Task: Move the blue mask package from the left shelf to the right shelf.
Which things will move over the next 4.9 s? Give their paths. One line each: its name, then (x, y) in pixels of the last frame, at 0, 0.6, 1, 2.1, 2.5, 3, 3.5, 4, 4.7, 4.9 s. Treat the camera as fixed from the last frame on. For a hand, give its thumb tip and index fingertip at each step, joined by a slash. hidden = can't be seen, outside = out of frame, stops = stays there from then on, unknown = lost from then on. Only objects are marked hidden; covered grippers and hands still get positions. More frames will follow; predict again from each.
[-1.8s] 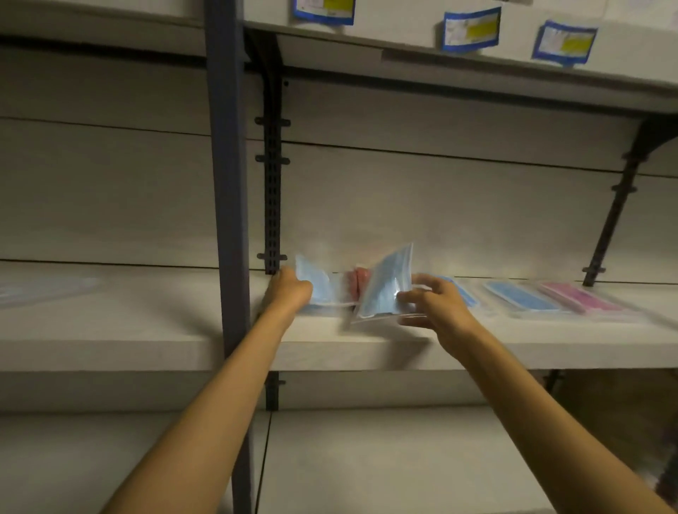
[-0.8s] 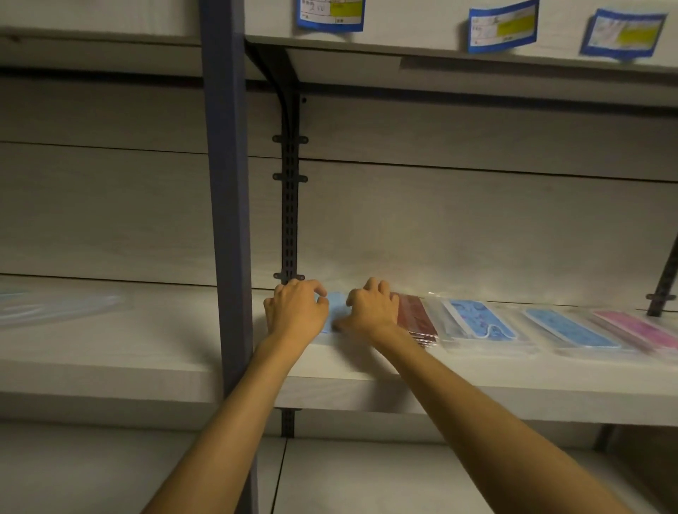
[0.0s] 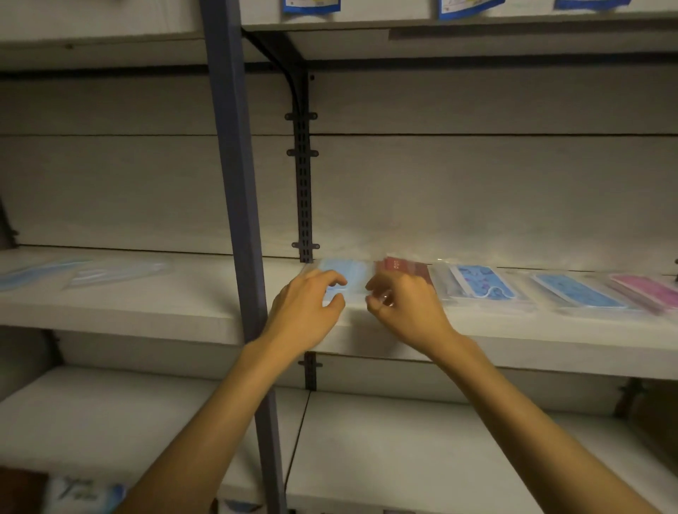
plain light blue mask package: (34, 274) (34, 274) (34, 274) (40, 276) (33, 273) (27, 265) (27, 267) (25, 268) (25, 265) (21, 263)
plain light blue mask package: (119, 273) (119, 273) (119, 273) (100, 273) (104, 270) (119, 267) (66, 242) (77, 277) (56, 274) (58, 268)
left hand: (341, 293)/(346, 279) (187, 335)/(201, 320) (40, 341)/(64, 326) (10, 282)/outside (10, 283)/outside outside outside/(2, 260) outside outside/(4, 257) outside
right hand: (369, 296)/(368, 287) (215, 338)/(218, 329) (80, 341)/(93, 329) (70, 269)/(100, 274) (62, 276)/(115, 268) (98, 278)/(131, 263) (73, 232)/(67, 221) (72, 264)/(93, 256) (61, 284)/(69, 284) (54, 281)/(76, 277)

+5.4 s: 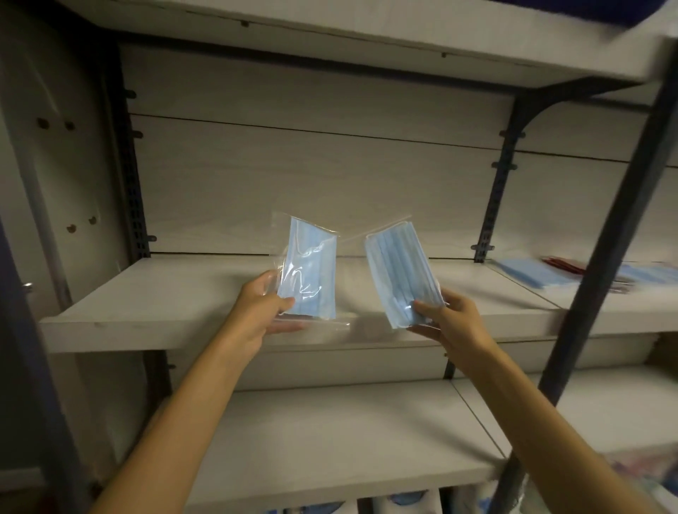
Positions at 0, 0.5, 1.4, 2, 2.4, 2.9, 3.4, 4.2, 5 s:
plain light blue mask package: (309, 270) (484, 328) (630, 307) outside (673, 257) (609, 247) (561, 269) hidden hidden
plain light blue mask package: (403, 274) (571, 342) (651, 360) (676, 311) (648, 277) (626, 247) (601, 260) (527, 270) (506, 269)
left hand: (293, 302)/(298, 275) (471, 373)/(472, 340) (615, 361)/(602, 333) outside outside/(662, 268) (607, 265)/(597, 250) (552, 274)/(540, 264) (588, 261)/(573, 252) (672, 259)/(658, 249)
right hand: (414, 305)/(412, 291) (612, 384)/(600, 361) outside outside outside outside (660, 258)/(657, 260) (565, 263)/(569, 256) (664, 262)/(660, 259)

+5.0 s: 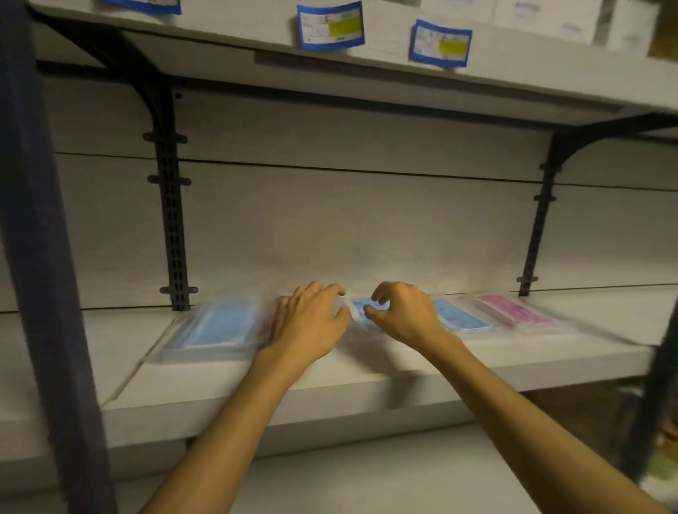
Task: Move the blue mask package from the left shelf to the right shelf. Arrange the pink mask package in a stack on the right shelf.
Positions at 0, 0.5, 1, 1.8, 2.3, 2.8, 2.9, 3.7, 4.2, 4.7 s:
stack of pink mask packages: (514, 311) (513, 310) (512, 309) (512, 309) (520, 295) (520, 263) (521, 267) (518, 270) stops
left hand: (344, 302)/(344, 288) (491, 290)/(477, 281) (517, 307)/(492, 300) (519, 312)/(498, 302) (527, 297)/(494, 278) (519, 280)/(507, 263) (518, 282)/(505, 265) (534, 296)/(504, 284) (530, 300)/(504, 283) (529, 302)/(517, 282)
right hand: (364, 304)/(374, 299) (507, 299)/(500, 295) (530, 312)/(548, 310) (529, 310)/(536, 296) (543, 304)/(537, 282) (546, 274)/(533, 259) (544, 289)/(533, 269) (536, 296)/(529, 278) stops

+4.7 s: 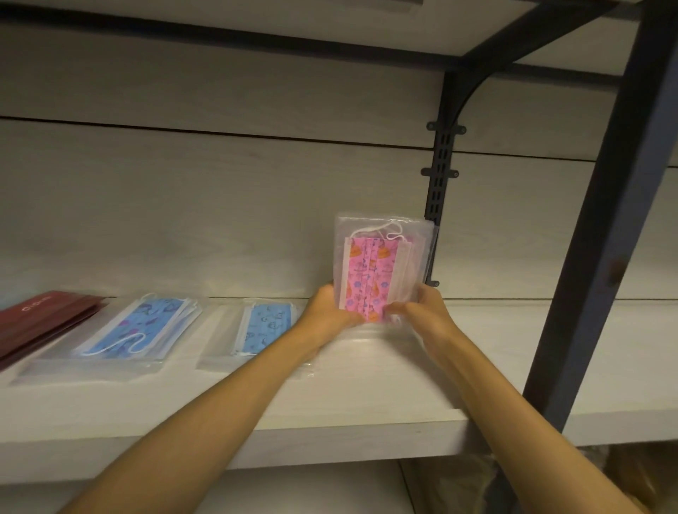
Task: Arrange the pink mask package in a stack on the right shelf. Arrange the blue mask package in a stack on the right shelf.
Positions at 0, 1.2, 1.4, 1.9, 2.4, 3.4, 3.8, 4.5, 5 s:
stack of pink mask packages: (373, 277) (370, 327) (371, 330) (374, 334) (375, 332) (361, 335) stops
stack of blue fine-patterned mask packages: (265, 327) (265, 327) (265, 327) (265, 327) (265, 327) (265, 327) (257, 328) (260, 325) (265, 273)
left hand: (370, 320)/(365, 290) (367, 342)/(366, 325) (373, 343)/(366, 335) (364, 337)/(354, 338) (367, 338)/(362, 332) (247, 328)/(254, 324) (245, 348)/(229, 332) (251, 341)/(243, 325) (246, 313)/(244, 272)
right hand: (384, 316)/(386, 288) (388, 345)/(401, 331) (389, 341)/(404, 330) (398, 338)/(414, 330) (396, 336)/(396, 322) (299, 322)/(305, 310) (275, 343)/(300, 338) (273, 350)/(295, 324) (288, 298)/(295, 293)

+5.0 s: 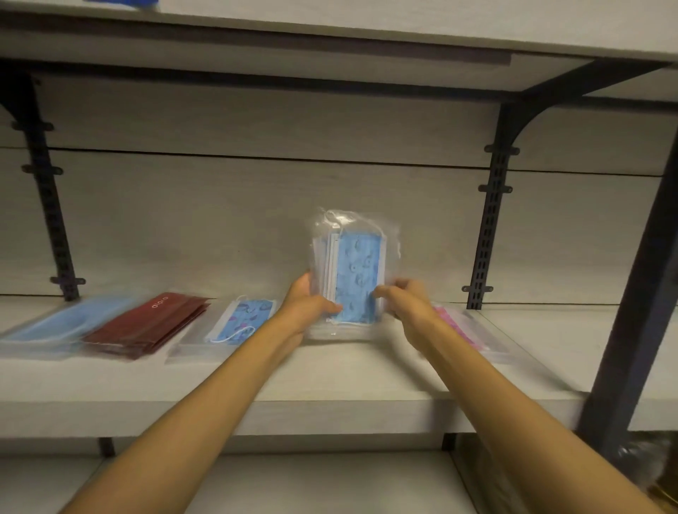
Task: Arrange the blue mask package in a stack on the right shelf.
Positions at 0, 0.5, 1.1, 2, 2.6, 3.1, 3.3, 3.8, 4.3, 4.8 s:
stack of blue fine-patterned mask packages: (354, 277) (351, 287) (354, 288) (356, 316) (358, 325) (360, 323) (363, 323) (320, 328) stops
left hand: (340, 309)/(333, 276) (341, 331)/(325, 307) (349, 329)/(334, 307) (346, 332)/(318, 311) (351, 337)/(339, 316) (352, 342)/(347, 327) (354, 341)/(347, 324) (297, 313)/(297, 301) (229, 324)/(232, 307) (230, 337)/(224, 321)
right hand: (373, 297)/(377, 294) (368, 311)/(368, 297) (363, 329)/(363, 309) (370, 335)/(382, 323) (363, 334)/(373, 314) (364, 337)/(371, 333) (364, 337)/(373, 329) (321, 318)/(328, 312) (254, 324)/(272, 324) (247, 342)/(270, 326)

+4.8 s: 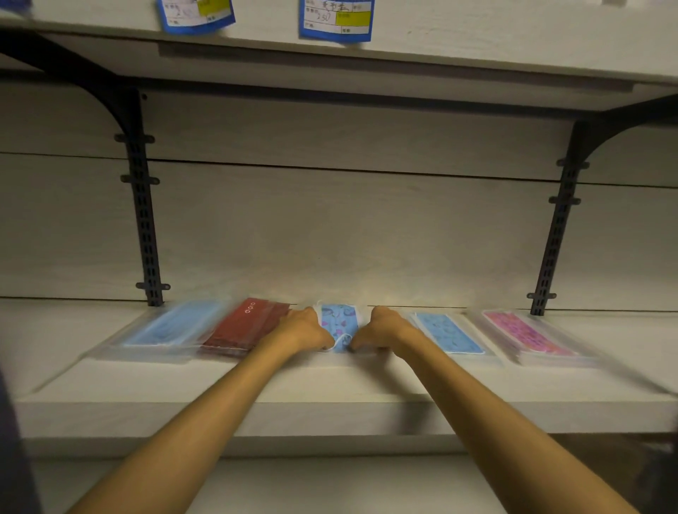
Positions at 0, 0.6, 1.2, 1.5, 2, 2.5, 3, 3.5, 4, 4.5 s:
stack of blue cartoon-print mask packages: (339, 326) (344, 313) (356, 284) (364, 300) (362, 293) (364, 292) (366, 293) (355, 325) stops
left hand: (333, 341)/(320, 326) (330, 344)/(300, 292) (341, 323)/(330, 283) (352, 332)/(347, 306) (360, 339)/(349, 315) (357, 336)/(341, 313) (353, 342)/(344, 314) (348, 340)/(338, 328) (353, 336)/(342, 309) (357, 336)/(353, 329)
right hand: (350, 346)/(367, 331) (355, 351)/(362, 323) (370, 316)/(378, 290) (373, 320)/(369, 299) (366, 321)/(371, 307) (366, 328)/(373, 305) (366, 331)/(372, 307) (364, 344)/(385, 328) (367, 343)/(368, 320) (366, 339)/(363, 329)

